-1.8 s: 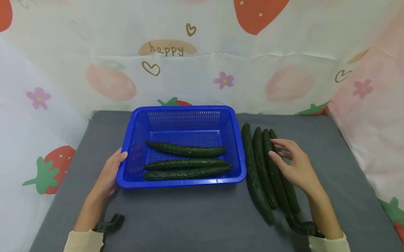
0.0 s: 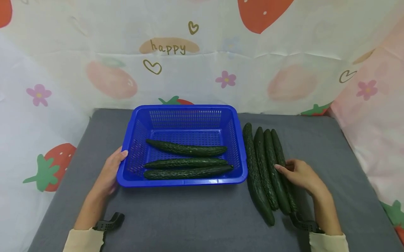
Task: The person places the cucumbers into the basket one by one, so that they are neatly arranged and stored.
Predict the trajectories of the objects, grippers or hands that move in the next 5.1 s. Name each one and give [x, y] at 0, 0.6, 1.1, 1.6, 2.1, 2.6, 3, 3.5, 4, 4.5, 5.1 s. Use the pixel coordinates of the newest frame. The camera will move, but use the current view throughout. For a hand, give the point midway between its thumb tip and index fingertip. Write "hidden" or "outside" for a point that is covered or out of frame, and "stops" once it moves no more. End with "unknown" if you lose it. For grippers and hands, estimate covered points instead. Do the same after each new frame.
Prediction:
dark green cucumber: [285, 172] [285, 170] [288, 172] [286, 171] [286, 171] [292, 170] [298, 161] [287, 154] [273, 143] [254, 138] [227, 131]
right hand: [273, 161] [275, 164] [280, 165] [278, 167] [280, 171] [286, 171] [291, 165] [282, 156] [271, 149] [258, 145] [235, 138]

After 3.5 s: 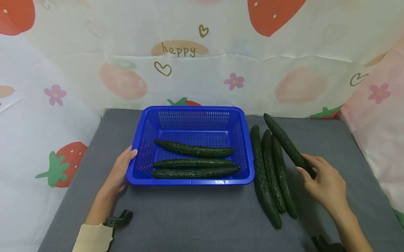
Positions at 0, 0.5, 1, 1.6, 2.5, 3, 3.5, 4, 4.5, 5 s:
dark green cucumber: [295, 155] [282, 145] [263, 140] [235, 132] [201, 138] [197, 155] stops
right hand: [290, 159] [278, 151] [265, 147] [243, 140] [213, 139] [202, 140] [219, 142] [236, 137] [249, 138] [264, 141]

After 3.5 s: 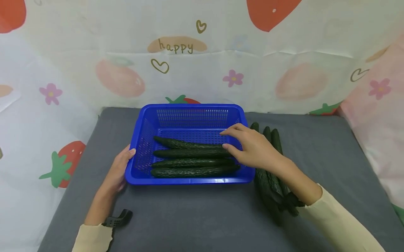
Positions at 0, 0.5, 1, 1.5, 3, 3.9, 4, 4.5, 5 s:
dark green cucumber: [278, 145] [278, 145] [278, 145] [278, 145] [278, 145] [285, 175] stops
right hand: [218, 140] [235, 135] [249, 136] [264, 139] [273, 155] [274, 169] [275, 169] [274, 170] [275, 166]

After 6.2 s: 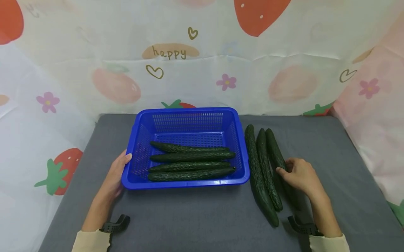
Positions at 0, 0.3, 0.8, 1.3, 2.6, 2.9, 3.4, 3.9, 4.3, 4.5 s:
dark green cucumber: [281, 168] [282, 164] [278, 155] [273, 148] [248, 137] [239, 132] [222, 125] [205, 122] [202, 124] [198, 124]
right hand: [274, 163] [274, 161] [271, 155] [267, 149] [248, 141] [241, 136] [227, 129] [212, 125] [206, 126] [203, 126]

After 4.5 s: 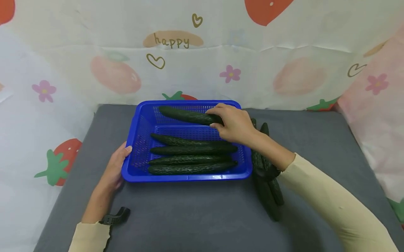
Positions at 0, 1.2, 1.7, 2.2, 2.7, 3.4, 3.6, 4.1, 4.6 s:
dark green cucumber: [199, 118] [194, 136] stops
right hand: [205, 120] [196, 121] [203, 123] [213, 125] [233, 122] [246, 130] [250, 132] [258, 138] [261, 146]

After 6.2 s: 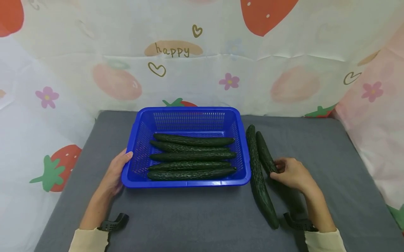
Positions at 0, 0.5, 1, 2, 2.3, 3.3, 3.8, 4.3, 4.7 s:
dark green cucumber: [273, 171] [276, 170] [284, 167] [284, 173] [285, 174] [287, 157] [282, 147] [265, 138] [248, 132]
right hand: [264, 166] [267, 167] [275, 165] [271, 166] [271, 167] [273, 152] [270, 143] [255, 138] [242, 133]

